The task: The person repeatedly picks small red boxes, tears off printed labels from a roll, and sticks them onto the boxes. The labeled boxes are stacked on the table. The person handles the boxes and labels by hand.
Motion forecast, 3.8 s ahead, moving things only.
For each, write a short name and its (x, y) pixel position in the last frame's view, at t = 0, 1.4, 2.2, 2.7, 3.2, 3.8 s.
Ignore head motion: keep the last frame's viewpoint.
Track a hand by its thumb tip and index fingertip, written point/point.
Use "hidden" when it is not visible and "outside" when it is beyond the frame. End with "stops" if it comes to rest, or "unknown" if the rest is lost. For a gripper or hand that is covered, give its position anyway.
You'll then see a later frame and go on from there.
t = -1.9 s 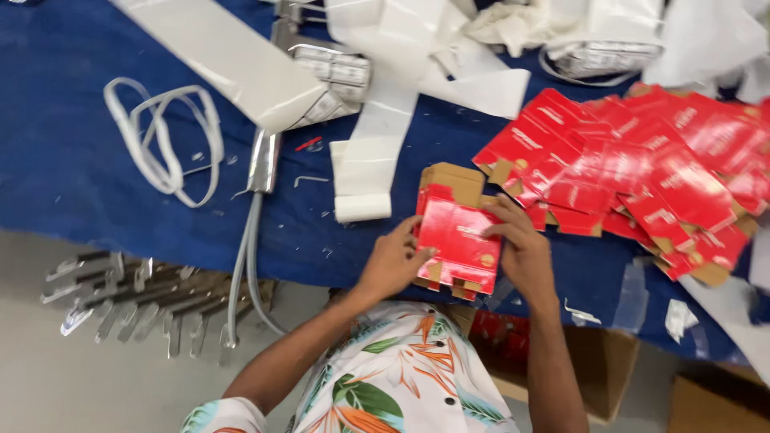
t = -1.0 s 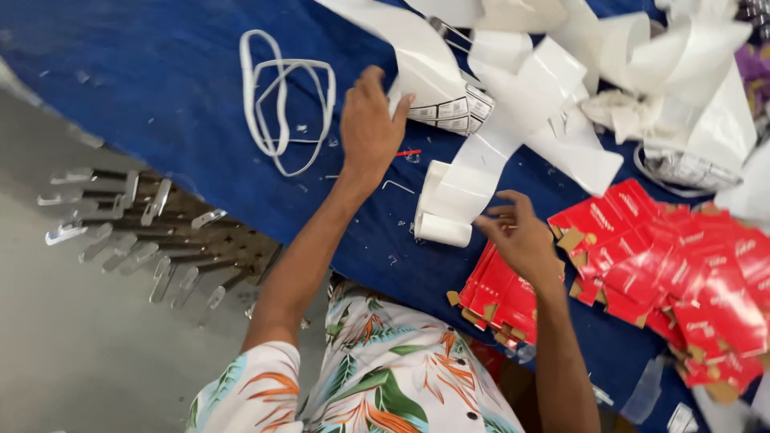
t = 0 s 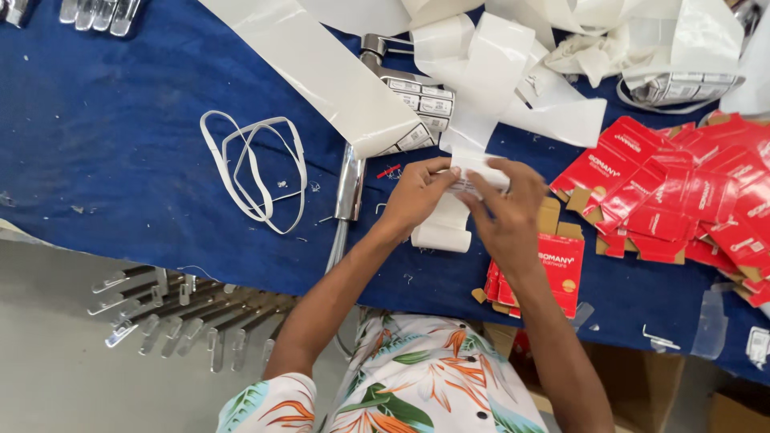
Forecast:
wide roll of black-bordered printed labels: (413, 114) (413, 114) (413, 114) (397, 82) (401, 93) (397, 105)
flat red box: (547, 265) (539, 269) (529, 256) (529, 256) (529, 256) (530, 245)
long white printed label: (467, 184) (529, 268) (504, 265) (504, 265) (505, 259) (506, 252)
small black-bordered label: hidden hidden hidden hidden (374, 142) (531, 199)
left hand: (459, 169)/(470, 175) (510, 267)/(522, 234) (370, 127)/(340, 118) (365, 77)/(367, 96) (360, 60)/(346, 56) (518, 254)/(512, 212)
right hand: (468, 193)/(475, 174) (523, 246)/(551, 243) (507, 230)/(531, 187) (380, 118)/(373, 99) (398, 149)/(396, 140) (533, 199)/(536, 194)

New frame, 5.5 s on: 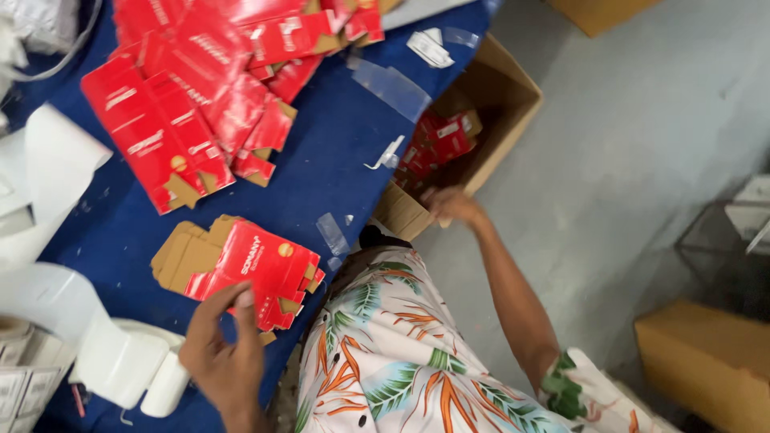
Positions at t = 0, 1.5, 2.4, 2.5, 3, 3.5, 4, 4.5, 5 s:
small white label roll with trailing backing strip: (165, 382) (165, 382) (165, 382) (165, 382) (165, 382) (113, 358) (158, 384) (161, 363) (178, 331)
wide roll of black-bordered printed labels: (24, 379) (7, 328) outside stops
flat red box: (250, 271) (250, 271) (230, 302) (248, 283) (255, 265) (240, 283) stops
small black-bordered label: hidden (10, 367) (204, 220) (222, 211) (231, 222) (215, 232) stops
left hand: (245, 295)/(240, 288) (28, 311)/(29, 289) (244, 255)/(185, 246) (273, 240)/(212, 234) (256, 253)/(234, 245) (126, 306)/(104, 304) (44, 317)/(75, 306) (38, 287)/(80, 283) (1, 292)/(45, 280)
right hand: (428, 211)/(424, 214) (76, 318)/(46, 321) (210, 204)/(213, 196) (221, 194)/(226, 186) (237, 214)/(209, 189) (198, 219)/(168, 193) (14, 267)/outside (52, 340)/(22, 348) (72, 362)/(53, 369)

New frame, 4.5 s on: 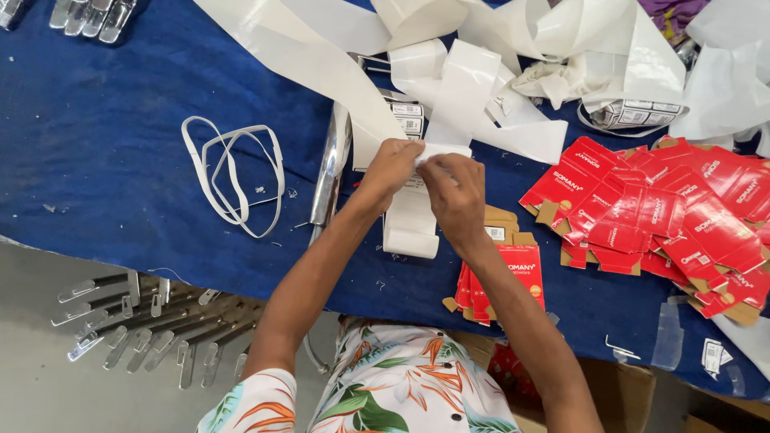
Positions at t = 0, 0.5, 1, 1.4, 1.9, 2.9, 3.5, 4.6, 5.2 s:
small white label roll with trailing backing strip: (411, 241) (406, 235) (416, 232) (416, 232) (416, 232) (416, 232) (416, 232) (393, 240) (401, 203)
flat red box: (511, 272) (511, 272) (504, 276) (501, 280) (505, 280) (592, 423) hidden hidden hidden
flat red box: (569, 183) (569, 183) (569, 183) (569, 183) (569, 183) (587, 177) (559, 168) (492, 259) (492, 259)
long white printed label: hidden (418, 186) (488, 273) (486, 273) (489, 273) (600, 411) hidden hidden hidden
left hand: (421, 144)/(429, 165) (414, 126)/(420, 144) (483, 238)/(489, 225) (480, 242)/(485, 240) (480, 243)/(486, 240) (546, 237)/(538, 201) (523, 193)/(516, 200) (407, 147)/(409, 153) (424, 74)/(426, 63)
right hand: (424, 173)/(426, 162) (438, 195)/(443, 190) (489, 266)/(498, 256) (485, 269)/(494, 257) (483, 278)/(514, 254) outside (668, 349)/(668, 344) (448, 149)/(464, 130) (421, 119)/(433, 92)

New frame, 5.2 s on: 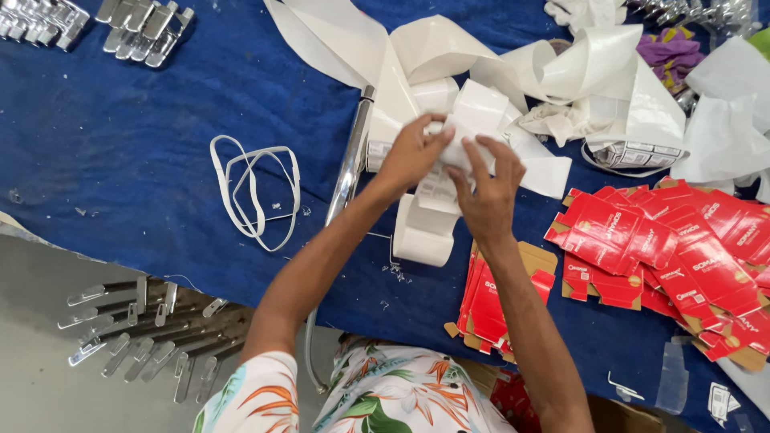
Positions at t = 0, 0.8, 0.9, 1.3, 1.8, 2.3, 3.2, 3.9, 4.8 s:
small white label roll with trailing backing strip: (423, 243) (431, 222) (433, 225) (435, 227) (440, 213) (419, 217) stops
wide roll of black-bordered printed labels: (391, 142) (391, 142) (391, 142) (391, 142) (391, 142) (391, 142) (400, 147) (389, 126) (390, 137)
flat red box: (508, 301) (508, 301) (508, 301) (508, 301) (508, 301) (514, 316) (481, 277) (481, 277) (494, 269)
long white printed label: hidden (436, 167) (437, 166) (442, 171) (535, 295) (529, 332) hidden (499, 275) (509, 277)
small black-bordered label: hidden hidden hidden hidden hidden hidden hidden (373, 137) (538, 241)
left hand: (454, 131)/(454, 122) (435, 132)/(437, 131) (438, 137)/(441, 134) (443, 145)/(445, 142) (489, 214)/(488, 193) (509, 316)/(519, 296) (385, 122)/(379, 126) (366, 119)/(372, 127) (508, 272)/(507, 237)
right hand: (448, 169)/(463, 146) (432, 179)/(442, 157) (435, 179)/(442, 158) (439, 177)/(440, 170) (547, 286)/(561, 274) (531, 310)/(557, 315) (418, 191)/(429, 177) (372, 150)/(372, 138) (540, 237)/(541, 233)

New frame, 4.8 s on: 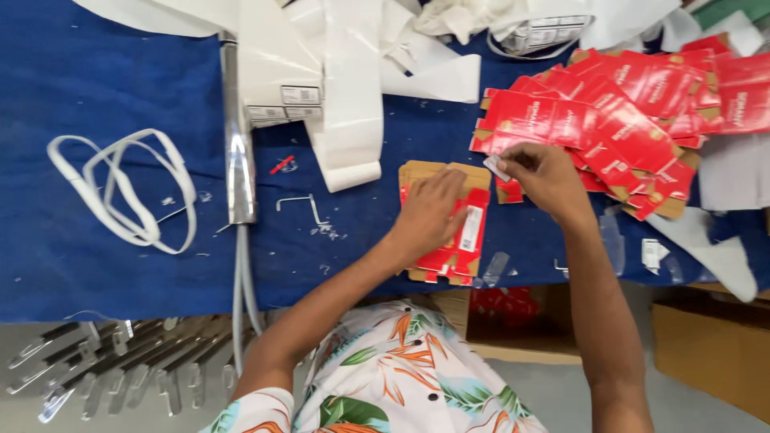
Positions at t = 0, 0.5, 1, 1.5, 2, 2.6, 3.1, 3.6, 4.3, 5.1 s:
small white label roll with trailing backing strip: (353, 176) (353, 176) (353, 176) (353, 176) (360, 167) (363, 161) (358, 174) (360, 173) (358, 159) (367, 179)
flat red box: (451, 229) (459, 227) (464, 228) (609, 328) hidden hidden hidden hidden hidden hidden
long white printed label: (470, 229) (478, 244) (483, 239) (621, 350) hidden hidden hidden hidden hidden hidden
small black-bordered label: (497, 167) (468, 194) (476, 194) (651, 323) hidden hidden hidden hidden hidden hidden
long white printed label: hidden hidden hidden hidden hidden hidden hidden hidden (317, 131) (465, 227)
left hand: (471, 213)/(461, 172) (488, 236)/(488, 215) (472, 228)/(487, 212) (539, 262)/(546, 245) (343, 147)/(315, 133) (345, 128)/(326, 111) (327, 87)/(339, 104) (312, 50)/(327, 63) (332, 49)/(341, 58) (428, 204)/(436, 186)
right hand: (498, 163)/(499, 157) (467, 191)/(475, 185) (503, 207)/(511, 182) (608, 343)/(611, 328) (590, 252)/(590, 251) (380, 142)/(414, 109) (351, 130)/(352, 100) (334, 138)/(326, 116) (338, 136)/(327, 131) (469, 214)/(480, 204)

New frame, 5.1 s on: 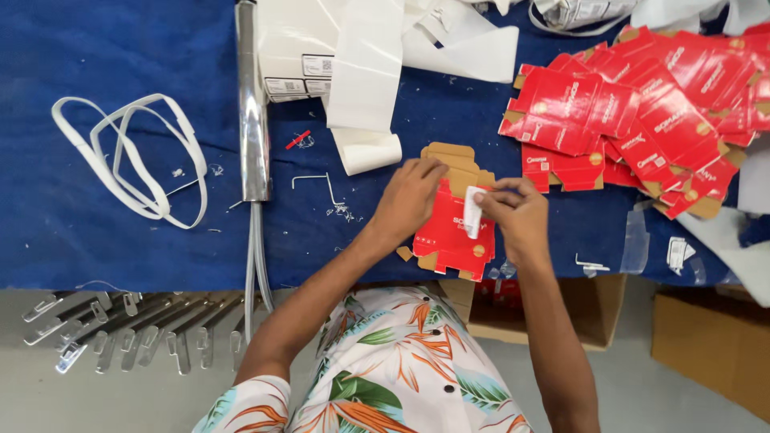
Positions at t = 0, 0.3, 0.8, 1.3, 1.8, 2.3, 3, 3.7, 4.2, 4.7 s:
wide roll of black-bordered printed labels: (296, 66) (296, 66) (296, 66) (296, 66) (284, 55) (286, 50) (296, 49) (296, 57) stops
flat red box: (455, 223) (468, 223) (472, 220) (474, 220) (440, 219) (421, 241) (421, 241) (448, 212) (454, 212) (480, 209)
long white printed label: (473, 210) (446, 221) (452, 223) (452, 220) (420, 219) (393, 250) (393, 250) hidden hidden (451, 214)
small black-bordered label: hidden hidden hidden hidden hidden hidden (282, 100) (468, 164) (451, 176) (470, 169)
left hand: (435, 184)/(446, 165) (446, 179)/(450, 173) (449, 183)/(455, 177) (455, 183)/(460, 175) (267, 77)/(232, 59) (271, 32)/(280, 29) (263, 30)/(262, 24) (448, 208)/(433, 173) (433, 211)/(439, 188) (453, 192)/(460, 179)
right hand: (479, 196)/(492, 186) (452, 204)/(466, 203) (454, 203)/(486, 186) (447, 258)/(476, 189) (444, 179)/(461, 168) (292, 82)/(288, 50) (290, 109)/(277, 97) (465, 161)/(472, 138) (437, 173)/(462, 150) (493, 202)/(513, 175)

